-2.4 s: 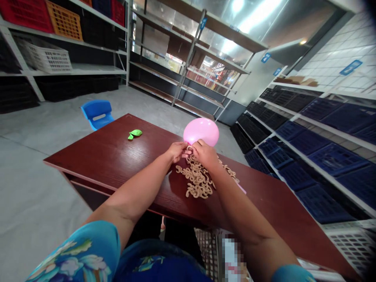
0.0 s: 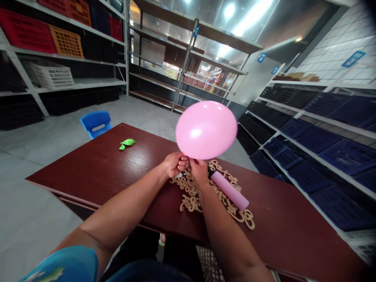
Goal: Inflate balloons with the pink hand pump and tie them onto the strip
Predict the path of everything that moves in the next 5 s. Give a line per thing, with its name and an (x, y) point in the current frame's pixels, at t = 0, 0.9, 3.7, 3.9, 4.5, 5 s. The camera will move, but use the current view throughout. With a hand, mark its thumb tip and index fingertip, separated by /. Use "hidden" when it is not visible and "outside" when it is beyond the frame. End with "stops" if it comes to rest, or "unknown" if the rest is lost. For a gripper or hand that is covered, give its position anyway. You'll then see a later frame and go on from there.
pink balloon: (206, 130) (192, 141) (189, 133) (195, 131) (221, 137) hidden
green balloon: (128, 143) (128, 143) (128, 143) (128, 143) (132, 141) (142, 147)
left hand: (187, 154)/(184, 157) (186, 157)/(187, 161) (190, 163)/(191, 163) (188, 164)/(188, 163) (135, 145)/(131, 136) (146, 146)/(148, 147)

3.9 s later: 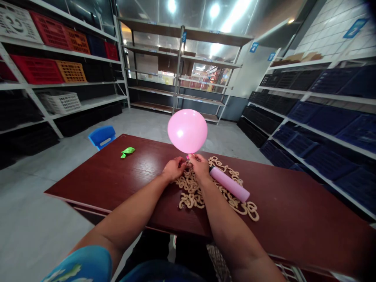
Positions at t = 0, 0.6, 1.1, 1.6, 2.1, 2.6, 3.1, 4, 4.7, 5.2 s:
pink balloon: (187, 131) (214, 133) hidden hidden hidden hidden hidden hidden hidden hidden
green balloon: (128, 151) (132, 149) (141, 154) (179, 154) (183, 156) (170, 151) (161, 153) (161, 151) (154, 157) (149, 155)
pink hand pump: (229, 183) (229, 183) (229, 183) (229, 183) (229, 183) (229, 183) (220, 180) (204, 175) (191, 167) (189, 161)
left hand: (185, 163)/(186, 162) (135, 152)/(130, 145) (145, 152)/(146, 153) (179, 155)/(182, 152) (176, 153)/(186, 157) (176, 150)/(179, 148) (171, 149)/(169, 148) (174, 151)/(171, 147) (162, 145)/(167, 148) (151, 145)/(163, 147)
right hand: (192, 154)/(190, 157) (195, 155)/(198, 150) (190, 156)/(191, 150) (183, 159)/(184, 159) (187, 156)/(188, 157) (184, 157)/(186, 156) unknown

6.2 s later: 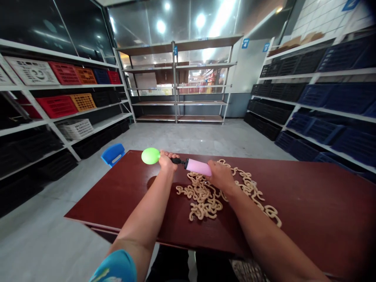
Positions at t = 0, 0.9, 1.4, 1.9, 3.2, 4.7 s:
green balloon: (150, 156) (145, 158) (132, 159) (146, 158) (130, 160) (140, 157)
pink hand pump: (197, 167) (196, 168) (204, 166) (195, 167) (205, 165) (193, 167)
left hand: (161, 149)/(165, 156) (160, 151)/(163, 157) (148, 150)/(151, 156) (163, 151)/(166, 159) (151, 151)/(153, 157) (161, 151)/(164, 158)
right hand: (208, 173)/(210, 167) (208, 174)/(209, 168) (217, 173)/(217, 166) (206, 173)/(208, 168) (219, 170)/(219, 163) (206, 172)/(208, 167)

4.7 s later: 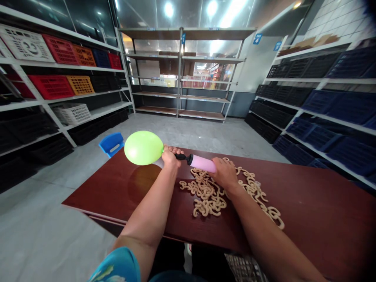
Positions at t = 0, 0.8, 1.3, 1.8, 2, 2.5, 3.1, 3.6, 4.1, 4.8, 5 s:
green balloon: (144, 148) (144, 149) (127, 149) (141, 147) (132, 147) (139, 148) (128, 149) (139, 145) (130, 149) (127, 149) (130, 149)
pink hand pump: (201, 163) (201, 163) (215, 162) (201, 163) (206, 162) (202, 165) (213, 163) (202, 164) (210, 163) (212, 163) (210, 164)
left hand: (167, 143)/(169, 151) (167, 144)/(170, 152) (155, 142)/(156, 149) (167, 144)/(170, 152) (161, 143)/(163, 150) (166, 145)/(168, 150) (156, 143)/(159, 148) (167, 144)/(171, 151) (159, 143)/(163, 149) (157, 143)/(161, 149) (160, 144)/(164, 150)
right hand: (211, 169)/(213, 164) (212, 169)/(214, 164) (226, 167)/(226, 161) (210, 169)/(213, 164) (216, 168)/(217, 162) (212, 172)/(214, 165) (224, 169)/(224, 162) (211, 170)/(212, 163) (222, 169)/(221, 162) stops

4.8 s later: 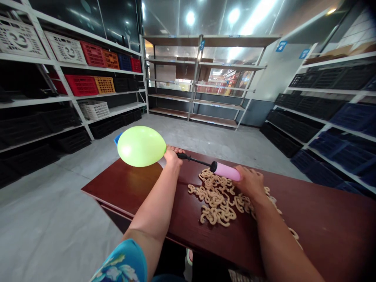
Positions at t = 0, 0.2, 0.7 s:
green balloon: (142, 146) (145, 147) (154, 147)
pink hand pump: (224, 170) (221, 171) (215, 170)
left hand: (170, 144)/(173, 150) (173, 145)/(176, 151) (183, 147)/(184, 154)
right hand: (234, 178)/(234, 171) (231, 178)/(232, 171) (218, 179)/(226, 167)

